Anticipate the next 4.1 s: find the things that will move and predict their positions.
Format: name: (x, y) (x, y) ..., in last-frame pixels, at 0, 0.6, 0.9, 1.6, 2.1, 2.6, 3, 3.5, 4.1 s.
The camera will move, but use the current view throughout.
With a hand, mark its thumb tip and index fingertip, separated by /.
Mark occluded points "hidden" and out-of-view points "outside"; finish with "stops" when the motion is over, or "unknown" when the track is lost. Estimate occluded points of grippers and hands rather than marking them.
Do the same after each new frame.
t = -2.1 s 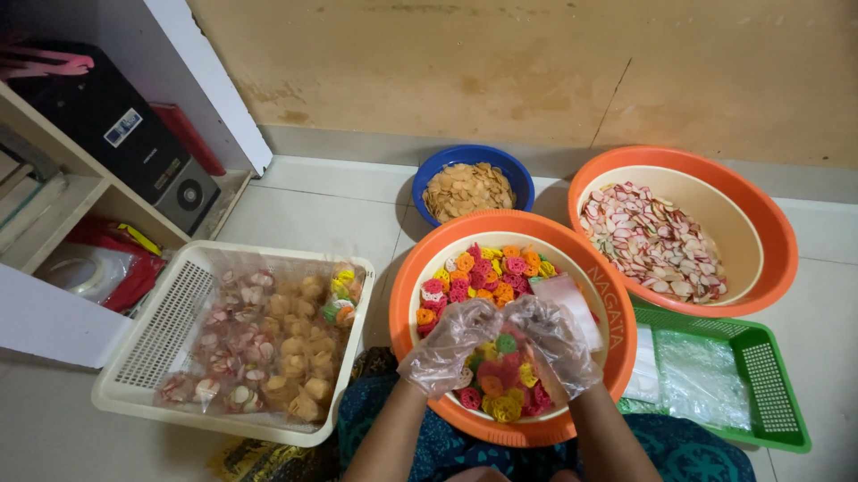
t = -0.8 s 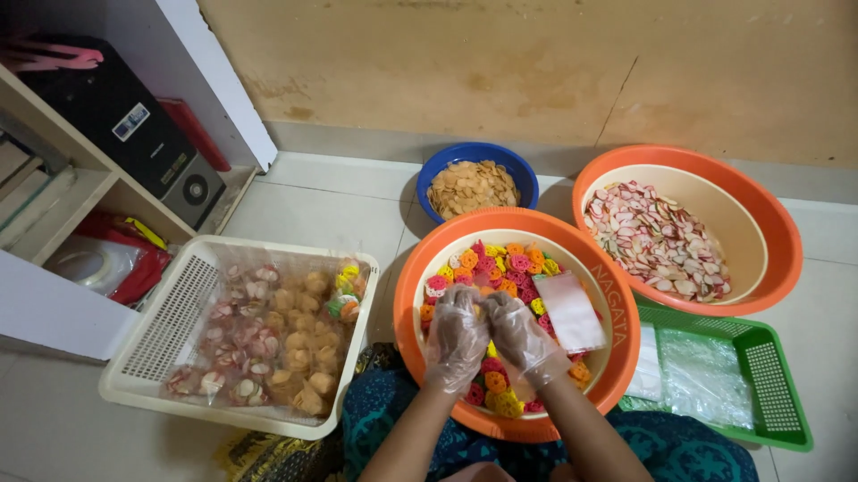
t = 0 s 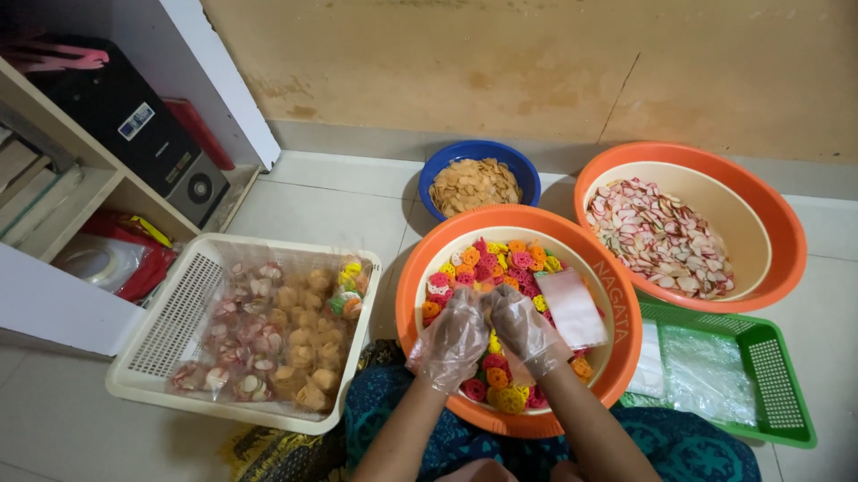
left hand: (484, 320)/(475, 323) (482, 296)/(477, 292) (479, 293)/(470, 298) (476, 294)/(470, 298) (480, 297)/(473, 297) (499, 303)/(493, 298) (480, 288)/(471, 287) (476, 288)/(465, 288) (484, 299)/(476, 287)
right hand: (490, 293)/(496, 302) (498, 302)/(501, 297) (498, 310)/(507, 303) (508, 343)/(503, 340) (507, 320)/(504, 321) (498, 304)/(503, 304) (504, 321)/(518, 335) (503, 370)/(481, 361) (528, 357)/(514, 349)

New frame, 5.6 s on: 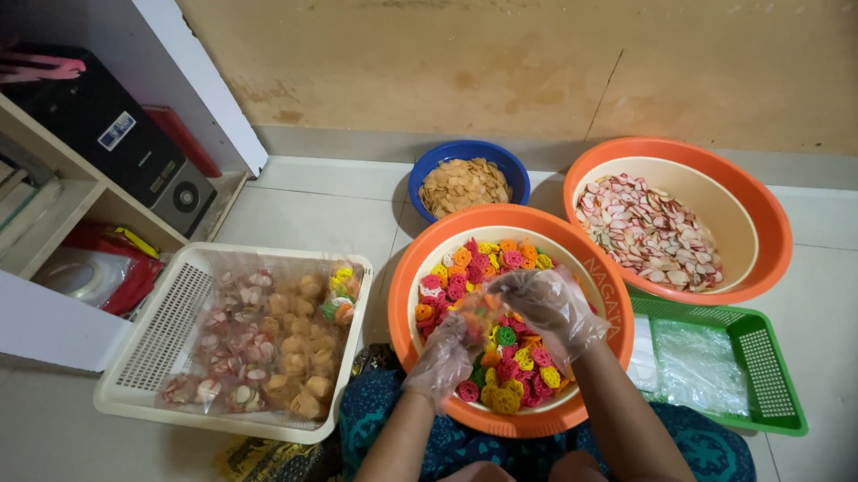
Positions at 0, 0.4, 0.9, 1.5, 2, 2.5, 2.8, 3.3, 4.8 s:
green flower cracker: hidden hidden hidden hidden (496, 295) (468, 321) (466, 322) (459, 315) (444, 312)
left hand: (470, 311)/(467, 305) (454, 310)/(466, 303) (436, 304)/(447, 299) (432, 305)/(449, 307) (437, 308)/(454, 311) (453, 306)/(462, 313) (463, 315)/(462, 309) (463, 325)/(464, 298) (454, 323)/(450, 306)
right hand: (500, 290)/(495, 290) (503, 281)/(491, 275) (522, 319)/(515, 308) (520, 330)/(519, 320) (490, 292)/(501, 292) (525, 289)/(496, 292) (503, 324)/(495, 326) (483, 312)/(485, 317) (502, 268)/(509, 273)

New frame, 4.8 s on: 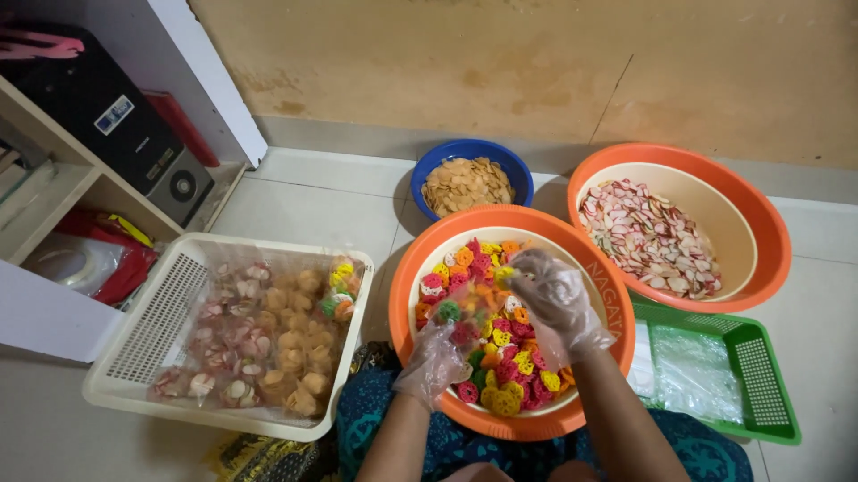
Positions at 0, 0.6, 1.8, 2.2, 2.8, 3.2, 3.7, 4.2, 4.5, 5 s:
yellow flower cracker: (504, 276) (477, 319) (469, 320) stops
right hand: (510, 270)/(516, 275) (492, 299)/(493, 300) (532, 300)/(527, 300) (520, 279)/(530, 291) (494, 291)/(504, 297) (479, 291)/(491, 289) (525, 280)/(522, 279) (509, 315)/(507, 329) (513, 305)/(518, 309) (495, 274)/(500, 277)

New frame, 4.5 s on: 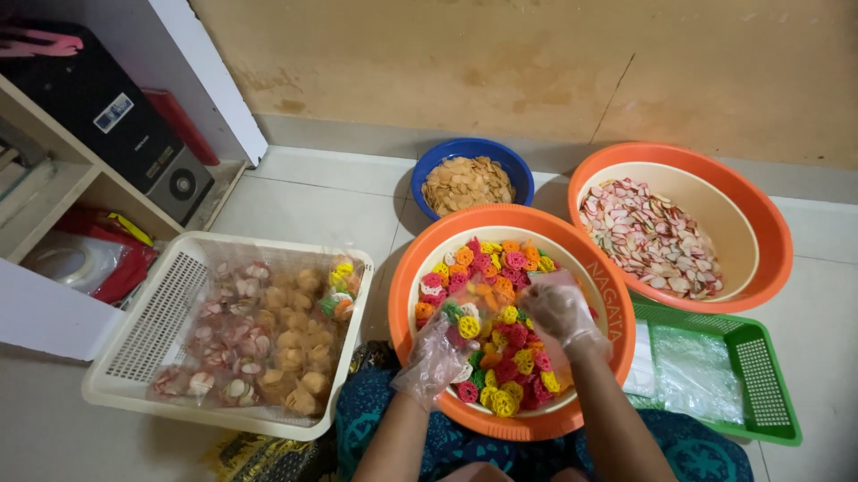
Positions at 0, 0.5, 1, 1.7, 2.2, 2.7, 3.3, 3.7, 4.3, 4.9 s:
orange flower cracker: hidden (503, 284) (500, 287) (483, 312) (479, 317) (474, 315) (462, 313) (457, 311) stops
left hand: (454, 318)/(453, 304) (456, 317)/(458, 303) (458, 319)/(462, 306) (466, 320)/(464, 309) (465, 320)/(464, 311) (465, 326)/(461, 319) (465, 327)/(464, 316) (451, 309)/(450, 312) stops
right hand: (511, 307)/(516, 311) (492, 277)/(497, 279) (489, 290)/(493, 290) (494, 300)/(490, 304) (491, 309)/(481, 300) (478, 304)/(478, 295) (486, 303)/(483, 304) (499, 283)/(494, 278) (516, 324)/(518, 323) (523, 278)/(522, 280)

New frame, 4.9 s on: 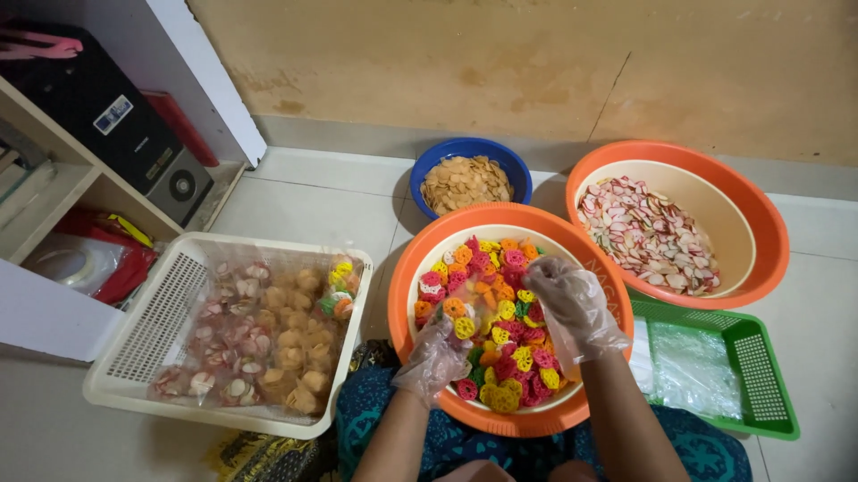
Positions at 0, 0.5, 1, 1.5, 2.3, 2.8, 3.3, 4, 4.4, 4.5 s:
yellow flower cracker: hidden hidden hidden hidden hidden (522, 294) (497, 299) (466, 305) stops
left hand: (456, 311)/(450, 310) (459, 319)/(452, 312) (461, 316)/(459, 306) (438, 300)/(450, 302) (425, 302)/(449, 304) (426, 299)/(450, 304) (430, 296)/(457, 307) stops
right hand: (523, 274)/(522, 277) (490, 293)/(487, 297) (483, 286)/(483, 287) (515, 272)/(514, 269) (520, 310)/(520, 302) (515, 274)/(523, 287) (486, 293)/(489, 297) (486, 294)/(486, 298) (490, 299)/(483, 295) (495, 298)/(491, 291)

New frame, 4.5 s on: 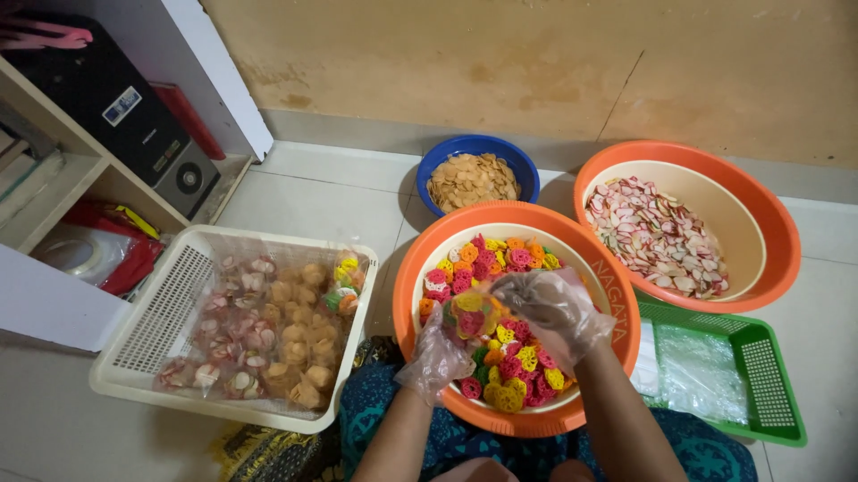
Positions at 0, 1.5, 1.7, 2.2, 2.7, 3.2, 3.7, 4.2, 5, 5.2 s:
small clear plastic bag: (471, 315) (469, 310) (469, 309) (472, 312) (467, 312) (465, 312) (448, 318) (354, 306) (346, 308) (358, 307)
pink flower cracker: (469, 321) (467, 319) (468, 319) (469, 322) (468, 320) (465, 325) (449, 326) (360, 316) (350, 317) (360, 312)
left hand: (437, 297)/(461, 303) (446, 306)/(455, 300) (447, 305)/(454, 299) (452, 304)/(456, 304) (444, 295)/(455, 298) (445, 290)/(455, 299) (446, 286)/(446, 281) (337, 289)/(336, 290) (333, 279)/(334, 287) (346, 283)/(348, 290)
right hand: (498, 296)/(494, 290) (512, 306)/(515, 318) (525, 289)/(524, 293) (495, 282)/(494, 280) (484, 299)/(482, 304) (468, 325)/(494, 316) (456, 289)/(454, 288) (385, 268)/(372, 270) (359, 297)/(356, 296) (375, 296)/(369, 286)

